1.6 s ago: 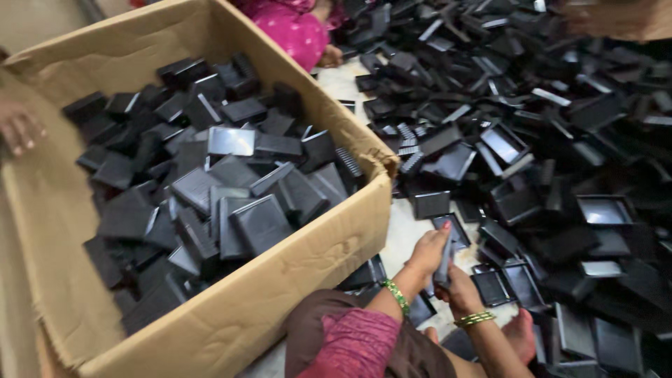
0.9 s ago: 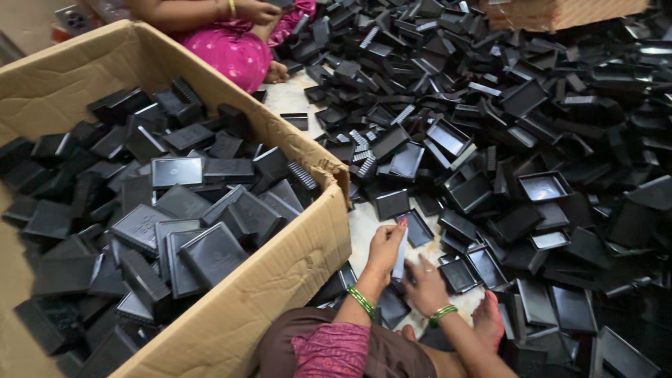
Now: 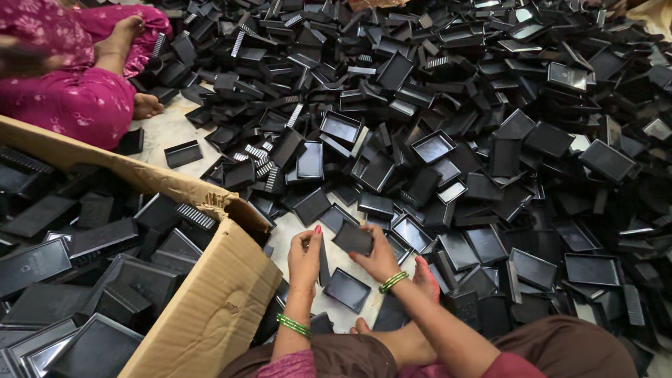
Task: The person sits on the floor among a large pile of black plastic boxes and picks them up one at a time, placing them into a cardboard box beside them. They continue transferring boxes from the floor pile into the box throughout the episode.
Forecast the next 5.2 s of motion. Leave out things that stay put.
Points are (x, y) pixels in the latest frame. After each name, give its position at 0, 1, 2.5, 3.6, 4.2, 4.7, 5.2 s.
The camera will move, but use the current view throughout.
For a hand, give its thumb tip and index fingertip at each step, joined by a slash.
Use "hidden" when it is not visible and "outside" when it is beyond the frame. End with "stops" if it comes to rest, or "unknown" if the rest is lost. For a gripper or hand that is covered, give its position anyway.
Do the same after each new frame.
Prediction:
black plastic box half: (322, 260) (338, 245) hidden hidden hidden hidden hidden
black plastic box half: hidden hidden (324, 261) (338, 240) (342, 248) (345, 248) (348, 237)
black plastic box half: hidden hidden (403, 229) (371, 255) (349, 248) (350, 248) (354, 237)
left hand: (318, 231)/(315, 234) (334, 235)/(331, 226) (338, 257)/(312, 249) (350, 257)/(323, 217) (338, 234)/(338, 222) (342, 236)/(340, 221) (355, 237)/(346, 221)
right hand: (349, 256)/(361, 227) (340, 253)/(351, 216) (405, 203)/(401, 206) (362, 236)/(343, 240) (345, 225)/(343, 213) (348, 223)/(347, 213) (366, 215)/(350, 210)

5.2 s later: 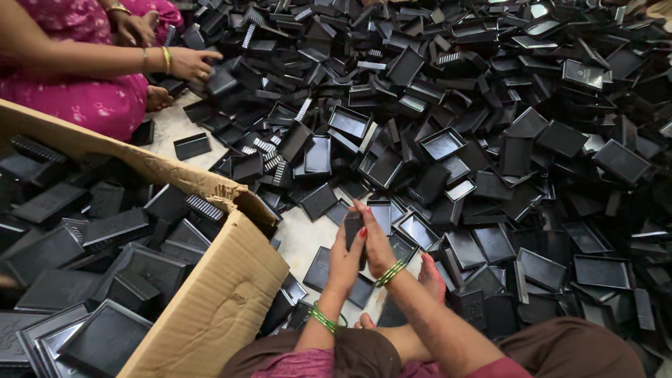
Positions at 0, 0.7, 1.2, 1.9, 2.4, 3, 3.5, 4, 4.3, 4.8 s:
black plastic box half: (352, 233) (351, 240) (115, 263) hidden hidden hidden hidden hidden hidden hidden
black plastic box half: (358, 233) (355, 240) (124, 267) hidden hidden hidden hidden hidden hidden hidden
black plastic box half: (320, 270) (320, 270) (320, 270) (338, 233) (332, 234) (316, 233) (320, 231) (317, 233) (325, 236) (326, 242)
black plastic box half: (379, 216) (379, 216) (379, 216) (379, 216) (379, 216) (379, 216) (379, 216) (330, 228) (334, 236) (332, 242)
left hand: (359, 232)/(351, 217) (347, 226)/(340, 235) (89, 300)/(116, 237) (350, 223)/(322, 211) (315, 214)/(326, 211) (300, 210)/(311, 208) (309, 206)/(309, 204) (312, 210)/(308, 208) (316, 216)/(308, 209) (315, 219)/(319, 208)
right hand: (371, 211)/(355, 206) (368, 219)/(363, 226) (344, 270)/(347, 253) (360, 233)/(357, 217) (359, 224)/(339, 217) (340, 282)/(336, 251) (373, 209)/(392, 188) (330, 225)/(329, 212) (331, 228)/(329, 211) (325, 230)/(326, 205)

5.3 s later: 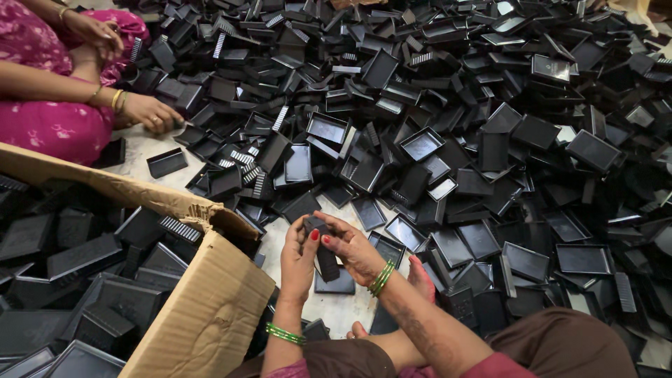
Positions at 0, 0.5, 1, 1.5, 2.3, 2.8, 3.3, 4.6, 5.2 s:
black plastic box half: (320, 250) (308, 248) (221, 257) hidden hidden hidden hidden hidden hidden
black plastic box half: (328, 252) (314, 248) (226, 254) hidden hidden hidden hidden hidden hidden
black plastic box half: hidden hidden hidden hidden (319, 307) (327, 250) (280, 240) (325, 250) (329, 244)
black plastic box half: hidden hidden hidden hidden hidden hidden (301, 325) (335, 235) (335, 241)
left hand: (315, 233)/(309, 216) (301, 227)/(295, 236) (196, 259)/(214, 243) unknown
right hand: (325, 237)/(317, 214) (318, 248)/(317, 222) (324, 247)/(317, 241) (308, 337)/(298, 310) (316, 297)/(327, 283) (335, 229)/(332, 233) (305, 331)/(292, 306) (341, 225)/(333, 213) (329, 233)/(330, 212)

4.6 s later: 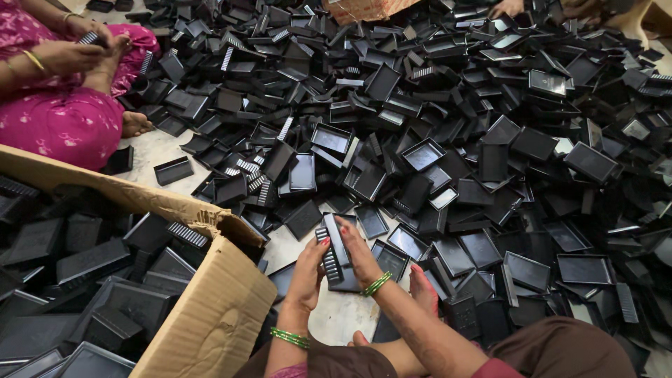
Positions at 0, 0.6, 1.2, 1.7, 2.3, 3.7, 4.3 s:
black plastic box half: (329, 255) (333, 250) (330, 237) (342, 248) (189, 238) hidden hidden
black plastic box half: (338, 242) (338, 247) (336, 237) (349, 247) (194, 230) hidden hidden
black plastic box half: (284, 280) (284, 280) (284, 280) (284, 280) (284, 280) (296, 239) (290, 243)
black plastic box half: hidden hidden hidden hidden (337, 222) (337, 222) (328, 242)
left hand: (324, 244)/(332, 232) (324, 241)/(322, 225) (337, 243)/(336, 229) (341, 241)/(333, 240) (195, 259)/(203, 245) (283, 222)/(296, 225) (288, 225)/(277, 226)
right hand: (344, 232)/(337, 220) (334, 238)/(334, 218) (346, 231)/(335, 215) (358, 225)/(356, 229) (346, 241)/(344, 241) (329, 224)/(337, 208) (331, 234)/(332, 231)

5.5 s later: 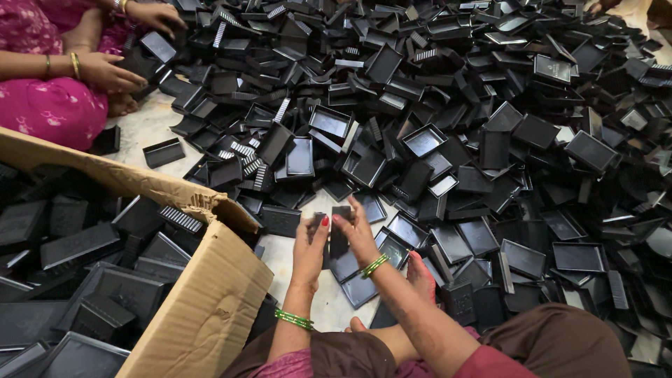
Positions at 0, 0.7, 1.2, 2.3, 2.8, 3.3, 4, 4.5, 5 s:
black plastic box half: hidden hidden hidden (313, 227) (311, 228) (327, 226) (318, 238) (345, 223) (352, 223)
black plastic box half: hidden hidden hidden (362, 201) (334, 200) (353, 272) (357, 248) (361, 231) (365, 221)
left hand: (323, 223)/(323, 219) (317, 221)/(321, 218) (313, 223)/(314, 218) (327, 223)/(297, 229) (320, 213)/(300, 213) (333, 226)/(328, 218) (323, 237)/(314, 210) (360, 235)/(337, 198) (373, 240)/(339, 199)
right hand: (334, 220)/(344, 200) (324, 223)/(324, 202) (323, 227)/(322, 207) (348, 206)/(363, 186) (335, 220)/(342, 199) (337, 267)/(330, 248) (358, 229)/(345, 226) (362, 208)/(356, 209) (368, 201)/(361, 201)

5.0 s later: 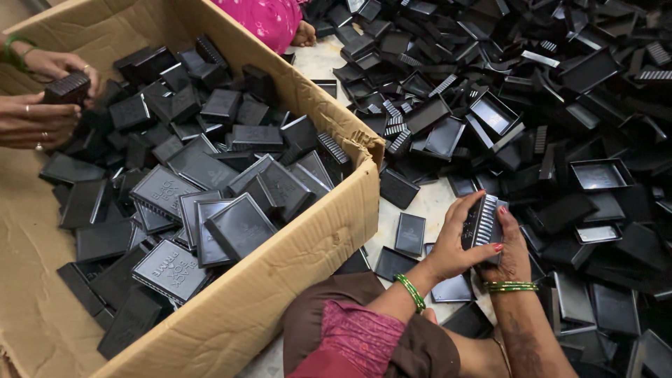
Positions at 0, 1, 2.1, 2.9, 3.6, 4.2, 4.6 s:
black plastic box half: (476, 224) (495, 240) hidden hidden hidden hidden hidden
black plastic box half: (491, 228) (503, 241) hidden hidden hidden hidden hidden
black plastic box half: (410, 234) (410, 234) (410, 234) (421, 215) (425, 220) (436, 224) (449, 227)
black plastic box half: hidden hidden hidden (483, 262) (458, 239) (454, 230) (461, 232)
left hand: (497, 250)/(478, 194) (495, 253)/(484, 229) (471, 231)/(444, 203) (428, 188)/(427, 196) (444, 204)/(421, 191) (452, 206)/(431, 190) (458, 209)/(449, 194)
right hand: (502, 211)/(490, 208) (532, 222)/(514, 228) (473, 259)/(467, 250) (467, 231)/(485, 219) (464, 238)/(474, 235) (453, 232)/(454, 221) (457, 230)/(468, 207)

